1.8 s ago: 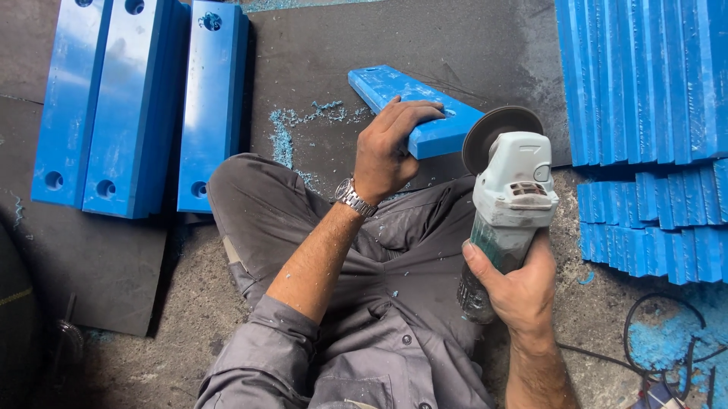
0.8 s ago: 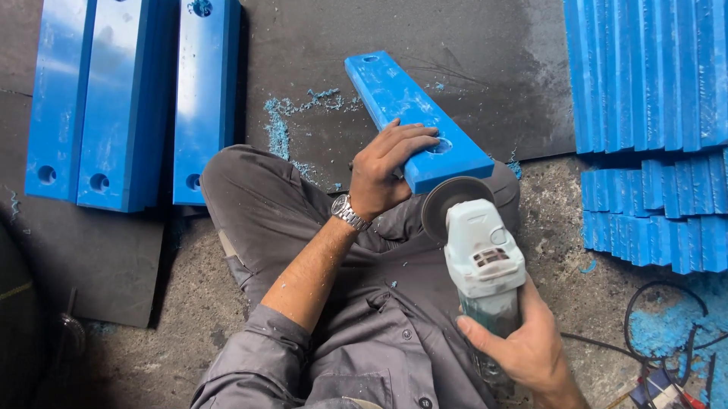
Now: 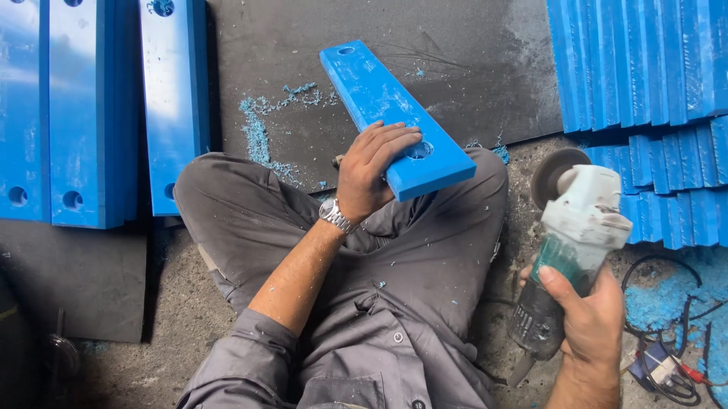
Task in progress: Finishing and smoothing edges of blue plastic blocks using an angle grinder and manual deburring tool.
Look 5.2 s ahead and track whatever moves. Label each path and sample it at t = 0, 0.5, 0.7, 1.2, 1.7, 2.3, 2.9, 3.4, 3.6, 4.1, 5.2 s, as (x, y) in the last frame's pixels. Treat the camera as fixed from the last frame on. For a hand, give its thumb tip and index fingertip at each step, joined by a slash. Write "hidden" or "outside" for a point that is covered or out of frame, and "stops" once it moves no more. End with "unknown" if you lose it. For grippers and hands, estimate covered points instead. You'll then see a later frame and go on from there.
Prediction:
blue plastic block with two holes: (384, 108) (438, 70) (419, 67) (370, 70) (371, 74) (366, 78) (367, 77) (369, 76) (370, 76) (429, 78) (430, 74)
angle grinder: (571, 250) (597, 197) (594, 176) (540, 121) (518, 91) (488, 90) (512, 85) (489, 83) (540, 78) (509, 87) (428, 111)
left hand: (417, 172)/(416, 136) (429, 68)/(439, 49) (425, 69)/(429, 56) (378, 82)/(385, 59) (367, 91)/(360, 67) (346, 93)/(339, 76) (345, 92)/(341, 74) (347, 93)/(341, 75) (344, 90)/(345, 73) (363, 105)/(365, 90) (330, 118)/(328, 102)
right hand: (540, 272)/(553, 246) (574, 208)/(585, 193) (568, 186)/(588, 171) (519, 130)/(539, 120) (501, 95)/(512, 91) (471, 94)/(492, 87) (493, 83)/(515, 81) (470, 87)/(490, 80) (525, 73)/(537, 78) (491, 83)/(501, 88) (409, 121)/(436, 106)

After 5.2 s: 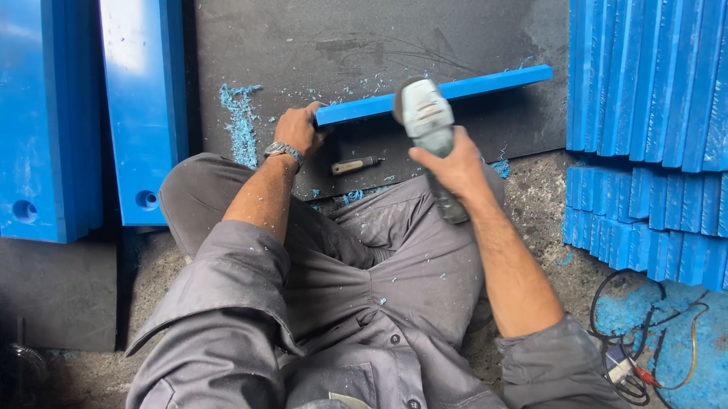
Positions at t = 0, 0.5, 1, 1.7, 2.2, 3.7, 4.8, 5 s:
blue plastic block with two holes: (435, 94) (432, 95) (434, 94) (429, 93) (435, 101) (389, 108) (387, 113) (389, 98)
angle grinder: (432, 142) (479, 133) (377, 150) (384, 147) (381, 157) (490, 170) (555, 140) (586, 164)
left hand: (324, 129)/(323, 112) (324, 133)/(325, 112) (325, 133)/(326, 108) (325, 132)/(326, 107) (328, 137)/(328, 112) (295, 131)/(294, 108) (353, 125)/(358, 111) (301, 117)/(303, 103)
right hand: (413, 153)/(441, 136) (456, 133)/(479, 129) (357, 164)/(385, 142) (365, 164)/(394, 141) (365, 170)/(386, 155) (477, 178)/(485, 164) (542, 139)/(542, 138) (574, 171)/(574, 161)

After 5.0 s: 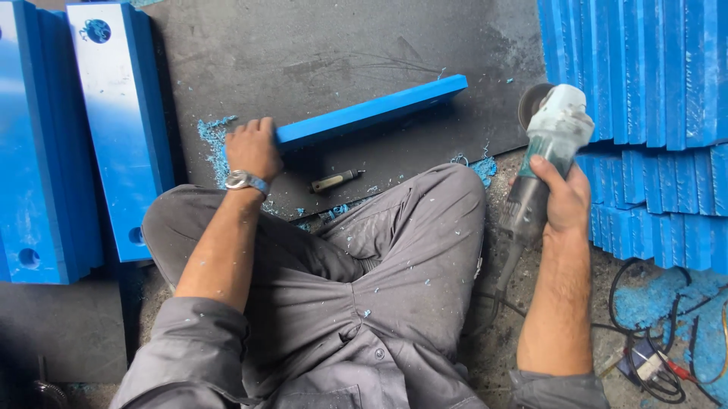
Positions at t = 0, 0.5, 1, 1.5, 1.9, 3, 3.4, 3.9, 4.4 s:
blue plastic block with two holes: (353, 114) (327, 65) (327, 129) (318, 137) (317, 138) (304, 139) (307, 135) (308, 144) (320, 146)
angle grinder: (547, 153) (535, 209) (507, 248) (476, 248) (462, 247) (405, 260) (397, 262) (469, 283) (462, 299)
left hand: (269, 142)/(269, 129) (245, 81)/(211, 44) (342, 151)/(343, 122) (340, 174)/(338, 138) (339, 175)/(343, 145) (349, 180)/(341, 148) (358, 187)/(344, 148) (355, 194)/(349, 160) (375, 206)/(371, 173)
right hand: (534, 161)/(537, 151) (523, 217)/(518, 199) (492, 282)/(488, 238) (446, 288)/(465, 239) (431, 284)/(462, 227) (381, 304)/(410, 246) (375, 309)/(404, 247) (447, 324)/(462, 273) (445, 339)/(459, 281)

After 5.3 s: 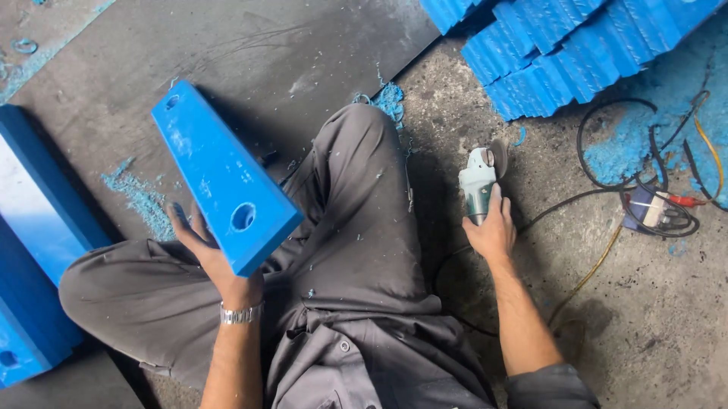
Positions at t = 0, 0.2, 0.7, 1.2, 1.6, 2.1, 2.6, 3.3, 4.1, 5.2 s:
blue plastic block with two holes: (214, 165) (212, 176) (225, 175) (173, 186) (131, 201) (176, 172) (265, 99) (272, 104) (277, 97) (268, 103)
angle grinder: (479, 191) (490, 185) (491, 188) (486, 189) (451, 186) stops
hand deburring tool: (263, 170) (263, 170) (263, 170) (263, 170) (263, 170) (264, 191) (305, 157) (236, 139) hidden (229, 148)
left hand: (249, 216)/(166, 206) (236, 247)/(195, 223) (279, 274)/(188, 226) (129, 290)/(144, 257) (115, 288)/(92, 275) (143, 249)/(138, 236) (235, 162)/(200, 158) (260, 173)/(200, 151) (255, 167)/(206, 143) (258, 176)/(197, 152)
right hand: (465, 220)/(500, 183) (476, 215)/(505, 178) (474, 219)/(497, 188) (468, 217)/(488, 192) (274, 200)/(274, 190) (274, 201)/(265, 179) (307, 169)/(312, 153) (233, 147)/(230, 137) (236, 158)/(234, 148) (223, 158)/(227, 146)

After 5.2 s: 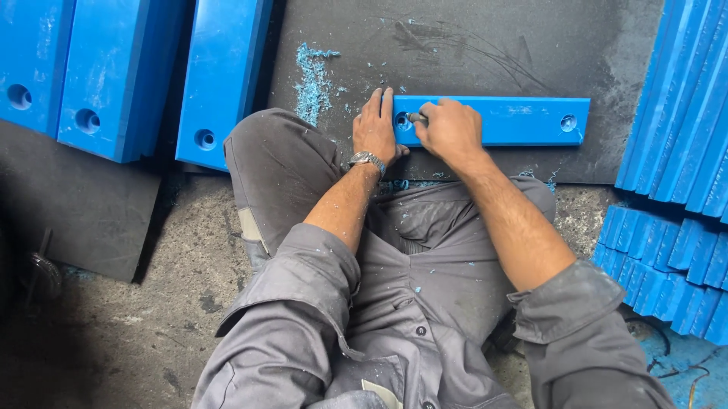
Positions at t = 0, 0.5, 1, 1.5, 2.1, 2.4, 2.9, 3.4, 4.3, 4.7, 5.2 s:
blue plastic block with two holes: (487, 120) (478, 112) (476, 132) (435, 142) (427, 128) (432, 125) (429, 120) (429, 122) (507, 185) (481, 282) (127, 191)
hand deburring tool: (419, 117) (450, 141) (480, 164) (529, 160) (525, 137) (524, 129) (529, 135) (535, 142) (545, 183) (553, 183) (547, 186)
left hand: (404, 153)/(387, 87) (406, 152)/(392, 89) (391, 139)/(399, 94) (411, 164)/(430, 109) (412, 150)/(433, 100) (411, 156)/(435, 99) (409, 151)/(432, 96) (401, 142)/(434, 93) (455, 130)/(459, 134) (460, 159)/(448, 65) (236, 129)/(185, 70)
right hand: (414, 124)/(423, 117) (419, 112)/(436, 107) (487, 159)/(478, 165) (520, 157)/(528, 147) (497, 133)/(509, 127) (510, 137)/(527, 132) (486, 147)/(503, 147) (541, 139)/(537, 154) (545, 187)/(540, 191) (547, 191)/(549, 194) (539, 191)/(547, 196)

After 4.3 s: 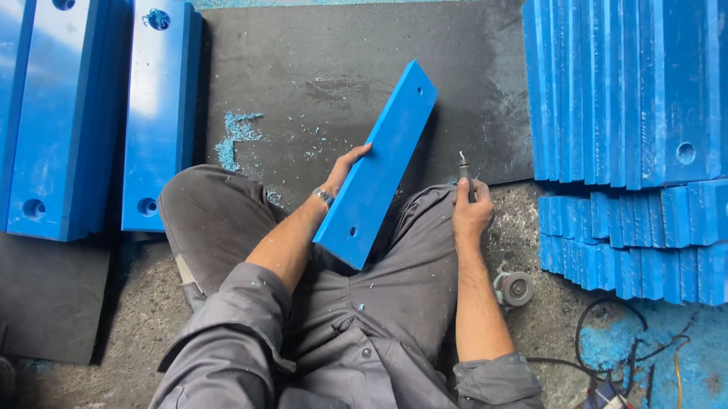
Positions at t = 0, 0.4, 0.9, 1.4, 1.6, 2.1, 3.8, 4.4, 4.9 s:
blue plastic block with two holes: (381, 159) (303, 118) (110, 154) (125, 138) (129, 138) (162, 130) stops
hand deburring tool: (465, 177) (473, 177) (472, 183) (470, 180) (469, 178) (464, 184) hidden (444, 178) (342, 187)
left hand: (367, 145)/(382, 152) (339, 148)/(317, 82) (174, 174)/(123, 132) (192, 164)/(131, 121) (199, 174)/(129, 118) (223, 175)/(222, 164) unknown

